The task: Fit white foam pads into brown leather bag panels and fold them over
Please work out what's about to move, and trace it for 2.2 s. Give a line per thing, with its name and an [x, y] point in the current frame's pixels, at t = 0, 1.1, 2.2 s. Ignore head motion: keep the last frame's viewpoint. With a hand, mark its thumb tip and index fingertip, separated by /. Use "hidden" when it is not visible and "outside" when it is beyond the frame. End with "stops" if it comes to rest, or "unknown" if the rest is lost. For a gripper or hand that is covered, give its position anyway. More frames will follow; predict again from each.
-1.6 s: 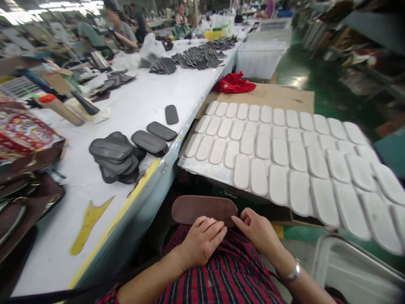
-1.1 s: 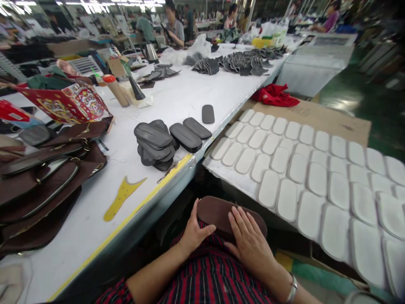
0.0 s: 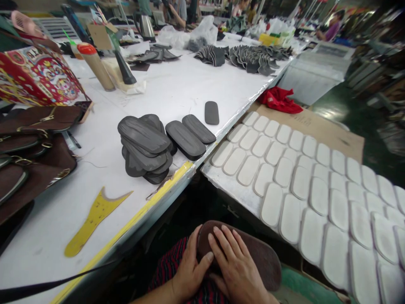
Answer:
left hand: [208, 253]/[201, 228] [204, 241]/[206, 227] [209, 233]/[206, 223]
right hand: [210, 271]/[209, 237] [214, 227]/[216, 225] outside/[228, 248]

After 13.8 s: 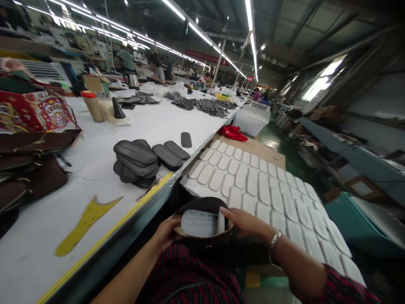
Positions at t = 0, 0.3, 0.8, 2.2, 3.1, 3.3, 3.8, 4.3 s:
brown leather bag body: [204, 225] [204, 227] [210, 228] [210, 229] stops
translucent oval template with metal hinge: [202, 224] [203, 226] [209, 225] stops
left hand: [183, 222]/[184, 218] [187, 221]/[188, 215] [192, 211]/[192, 211] [199, 211]/[199, 216] [188, 217]/[178, 225] [185, 217]/[178, 227] [185, 214]/[179, 228] [181, 221]/[179, 226]
right hand: [221, 210]/[223, 217] [219, 219]/[220, 217] [229, 220]/[229, 217] [224, 217]/[221, 217] [237, 234]/[237, 242] [241, 237]/[237, 240] [237, 228]/[237, 237] unknown

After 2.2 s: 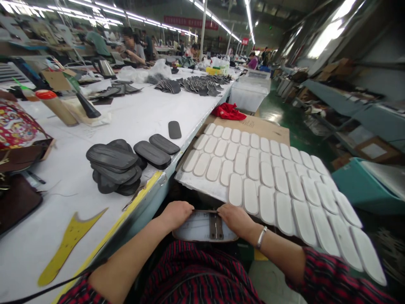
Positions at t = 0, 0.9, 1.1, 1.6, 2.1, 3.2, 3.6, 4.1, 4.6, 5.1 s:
left hand: [192, 211]/[193, 215] [179, 221]/[170, 231] [176, 221]/[170, 233] [174, 219]/[170, 234] [172, 226]/[171, 231] [177, 222]/[172, 232] [177, 225]/[174, 235] [171, 221]/[168, 233] [171, 223]/[170, 232] [176, 224]/[170, 238]
right hand: [220, 215]/[218, 214] [236, 229]/[237, 236] [241, 232]/[238, 234] [235, 224]/[237, 232] unknown

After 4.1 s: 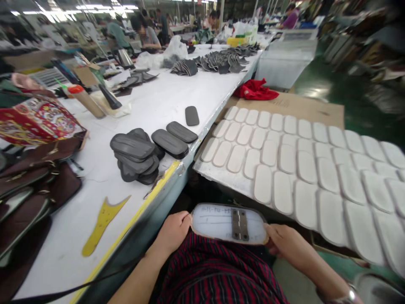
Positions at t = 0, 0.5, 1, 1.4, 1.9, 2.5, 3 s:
brown leather bag body: [228, 229] [234, 230] [238, 232] [237, 232] [234, 234] stops
left hand: [189, 215]/[185, 227] [189, 216]/[188, 225] [194, 218]/[188, 232] [192, 219]/[189, 232] [200, 210]/[198, 206] [200, 218]/[196, 214] [199, 228]/[194, 230]
right hand: [266, 223]/[265, 240] [268, 226]/[266, 242] [272, 237]/[267, 242] [272, 236]/[266, 239] [269, 212]/[265, 224] [266, 220]/[270, 237] [259, 239]/[263, 252]

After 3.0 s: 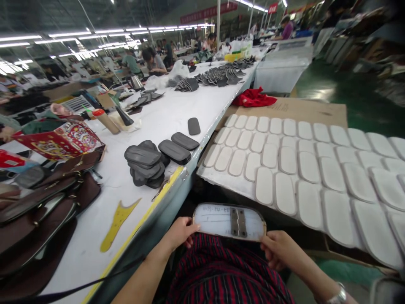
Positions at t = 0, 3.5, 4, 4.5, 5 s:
white oval foam pad: [265, 186] [265, 186] [262, 184] [259, 183] [241, 219]
right hand: [259, 236]/[262, 248] [260, 196]/[260, 198] unknown

